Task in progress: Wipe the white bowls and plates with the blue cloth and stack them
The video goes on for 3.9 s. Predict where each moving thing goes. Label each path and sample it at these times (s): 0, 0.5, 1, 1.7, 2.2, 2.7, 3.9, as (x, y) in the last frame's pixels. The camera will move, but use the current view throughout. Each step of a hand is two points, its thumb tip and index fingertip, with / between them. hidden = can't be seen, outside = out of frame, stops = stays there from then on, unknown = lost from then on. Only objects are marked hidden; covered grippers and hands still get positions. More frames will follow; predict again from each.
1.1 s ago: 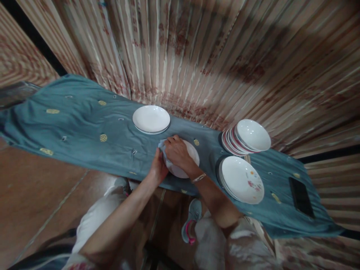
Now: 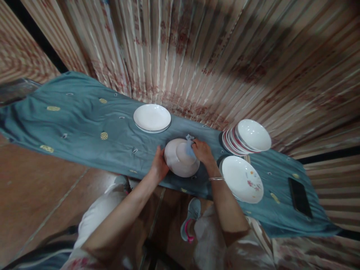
blue cloth: (190, 148) (197, 157) (194, 168) (179, 166) (167, 152) (164, 145) (190, 149)
right hand: (195, 144)/(192, 143) (201, 158)/(198, 154) (196, 172)/(197, 163) (181, 175)/(178, 165) (169, 163)/(165, 159) (165, 152)/(164, 151) (194, 151)/(191, 145)

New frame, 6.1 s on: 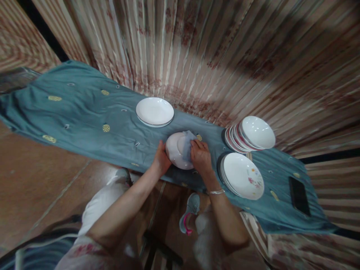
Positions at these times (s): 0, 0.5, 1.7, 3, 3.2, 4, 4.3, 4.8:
blue cloth: (188, 146) (193, 153) (171, 148) (188, 145) (190, 147) (189, 160) (184, 161) (172, 148)
right hand: (192, 147)/(189, 142) (196, 156)/(194, 150) (174, 158)/(170, 153) (194, 142)/(190, 140) (197, 146)/(193, 142) (191, 167)/(190, 157) (186, 170)/(184, 160) (175, 164)/(171, 154)

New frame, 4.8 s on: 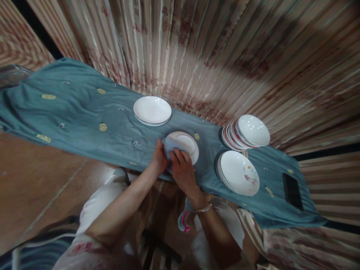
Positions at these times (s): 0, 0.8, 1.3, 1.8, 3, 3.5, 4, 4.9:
blue cloth: (170, 146) (164, 142) (178, 139) (191, 141) (186, 156) (171, 146) (166, 140) (177, 152)
right hand: (173, 162)/(169, 153) (166, 139)/(166, 137) (179, 133)/(177, 132) (196, 141)/(192, 137) (184, 168)/(188, 155) (174, 160)/(172, 149) (167, 149)/(166, 141) (184, 166)/(179, 153)

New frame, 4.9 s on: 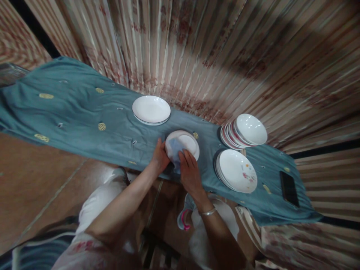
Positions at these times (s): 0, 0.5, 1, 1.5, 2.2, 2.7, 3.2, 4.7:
blue cloth: (176, 151) (182, 156) (181, 158) (201, 152) (245, 174) (268, 181) (270, 185) (224, 168)
white plate: (182, 148) (183, 148) (186, 145) (197, 141) (225, 151) (245, 160) (246, 169) (239, 169)
left hand: (161, 138)/(174, 137) (162, 137)/(175, 137) (169, 134)/(183, 132) (179, 139)/(182, 137) (203, 155)/(201, 147) (223, 161)/(223, 152) (228, 168)/(228, 166) (206, 161)/(208, 154)
right hand: (183, 164)/(178, 152) (193, 166)/(186, 157) (183, 163)/(188, 149) (198, 155)/(204, 146) (240, 164)/(238, 158) (258, 175)/(258, 183) (259, 182)/(257, 188) (222, 170)/(222, 164)

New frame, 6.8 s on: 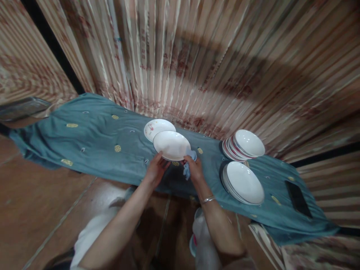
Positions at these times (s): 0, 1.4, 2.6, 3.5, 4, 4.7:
blue cloth: hidden (192, 162) (171, 165) (189, 182) (193, 164) (180, 153)
white plate: (172, 146) (185, 166) stops
left hand: (163, 152)/(165, 152) (173, 164)/(172, 159) (168, 161)/(176, 160) (174, 163)/(174, 159) stops

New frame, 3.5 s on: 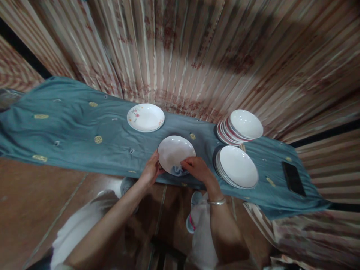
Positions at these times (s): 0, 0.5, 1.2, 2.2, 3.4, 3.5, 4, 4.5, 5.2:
blue cloth: (178, 170) (183, 152) (169, 141) (168, 169) (184, 148) (183, 146) (177, 141) (161, 145) (163, 167)
right hand: (181, 162)/(182, 171) (186, 153)/(185, 156) (170, 151)/(170, 141) (169, 164)/(168, 168) (187, 154)/(184, 152) (185, 152)/(183, 149) (175, 151)/(175, 141) (164, 156)/(160, 146) (168, 164)/(164, 167)

